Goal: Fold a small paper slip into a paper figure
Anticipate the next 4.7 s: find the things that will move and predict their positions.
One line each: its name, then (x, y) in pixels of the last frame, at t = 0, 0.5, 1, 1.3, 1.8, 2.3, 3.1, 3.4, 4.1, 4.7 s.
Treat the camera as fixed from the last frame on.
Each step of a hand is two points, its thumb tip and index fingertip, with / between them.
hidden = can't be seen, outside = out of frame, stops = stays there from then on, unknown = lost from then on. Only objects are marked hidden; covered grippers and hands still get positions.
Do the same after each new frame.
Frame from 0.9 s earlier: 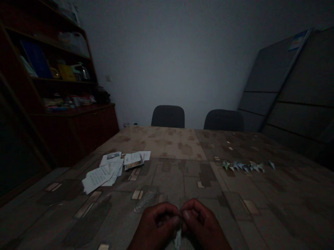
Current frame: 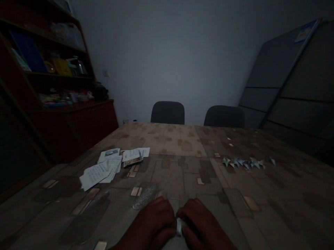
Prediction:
small folded printed paper slip: (179, 226) (179, 215) (180, 220) (179, 220) (177, 213) (178, 215) (180, 215) (180, 214) (178, 219) (178, 219)
left hand: (174, 228)/(175, 237) (175, 208)/(174, 206) (179, 223)/(179, 213) (177, 224)/(179, 211) (172, 216)/(175, 198) (170, 210)/(171, 211) (174, 210)/(179, 216) (175, 211)/(177, 216) (174, 210)/(170, 220) (174, 213)/(171, 222)
right hand: (187, 230)/(177, 221) (177, 220)/(183, 227) (181, 218)/(179, 232) (181, 218)/(176, 225) (179, 224)/(177, 214) (176, 223)/(177, 217) (178, 222)/(178, 216) (179, 217)/(174, 217) (178, 232)/(180, 212) (182, 227)/(180, 211)

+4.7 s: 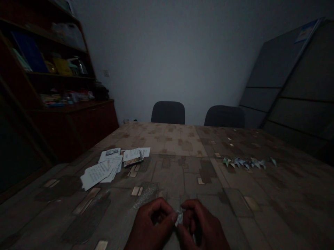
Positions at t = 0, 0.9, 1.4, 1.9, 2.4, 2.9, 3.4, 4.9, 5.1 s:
left hand: (175, 213)/(171, 222) (174, 207)/(168, 214) (172, 207)/(168, 212) (173, 207)/(168, 213) (177, 209)/(170, 215) (175, 211)/(177, 215) (175, 215)/(175, 208) (170, 218)/(177, 209) (173, 213)/(177, 209)
right hand: (183, 227)/(180, 211) (184, 223)/(176, 210) (184, 223)/(175, 210) (185, 221)/(176, 210) (187, 221)/(177, 211) (186, 216)/(181, 212) (185, 219)/(179, 211) (186, 219)/(179, 213) (186, 217)/(180, 215)

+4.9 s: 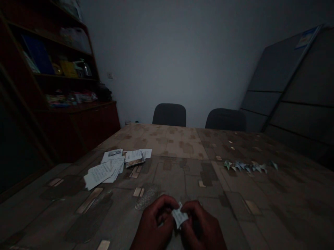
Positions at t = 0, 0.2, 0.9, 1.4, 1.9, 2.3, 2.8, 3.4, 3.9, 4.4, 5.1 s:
small folded printed paper slip: (180, 217) (180, 217) (179, 216) (178, 215) (178, 216) (178, 215) (177, 219) (176, 218) (179, 218) (180, 221) (183, 224)
left hand: (171, 219)/(178, 211) (175, 215)/(179, 211) (174, 217)/(179, 211) (171, 219)/(182, 208) (174, 222)/(183, 210) (173, 219)/(183, 211) (172, 214)/(181, 210) (170, 216)/(181, 210) (171, 221)/(183, 210) (173, 223)/(181, 217) (186, 221)/(183, 216)

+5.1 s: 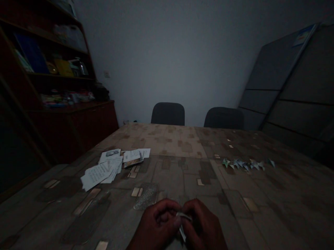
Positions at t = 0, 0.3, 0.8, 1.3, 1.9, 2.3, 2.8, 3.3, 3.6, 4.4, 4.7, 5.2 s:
left hand: (184, 220)/(182, 215) (184, 222)/(181, 219) (181, 221)/(182, 213) (182, 234)/(180, 221) (182, 229)/(183, 219) (178, 234)/(182, 219) (180, 219)/(180, 218) (182, 215)/(182, 218) (179, 209)/(183, 217) (178, 208)/(180, 220) (183, 220)/(181, 222) (181, 214)/(179, 211)

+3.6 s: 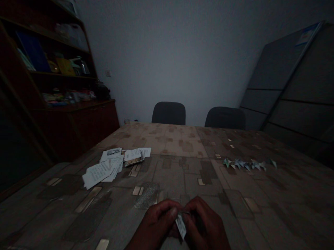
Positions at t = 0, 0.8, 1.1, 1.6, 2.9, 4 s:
left hand: (180, 209)/(184, 216) (179, 207)/(181, 219) (184, 219)/(182, 222) (182, 213)/(180, 210) (180, 206)/(185, 215) (184, 217)/(180, 222)

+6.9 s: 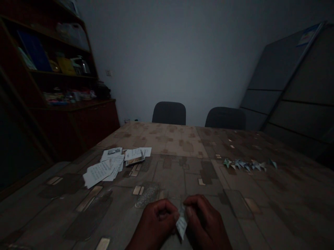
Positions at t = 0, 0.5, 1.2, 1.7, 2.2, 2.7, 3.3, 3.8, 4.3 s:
small folded printed paper slip: (182, 224) (179, 225) (180, 224) (180, 227) (180, 217) (183, 218) (182, 216) (183, 217) (178, 214)
left hand: (181, 213)/(176, 220) (179, 214)/(177, 212) (181, 218)/(174, 214) (176, 221)/(175, 219) (179, 212)/(172, 210) (182, 217)/(177, 215) (182, 212)/(177, 215) (182, 215)/(181, 214) (175, 206)/(174, 210)
right hand: (189, 208)/(184, 212) (184, 214)/(183, 219) (185, 212)/(184, 220) (185, 214)/(181, 217) (184, 216)/(181, 213) (183, 216)/(182, 213) (181, 215)/(183, 213) (181, 215)/(183, 211) (187, 220)/(186, 223)

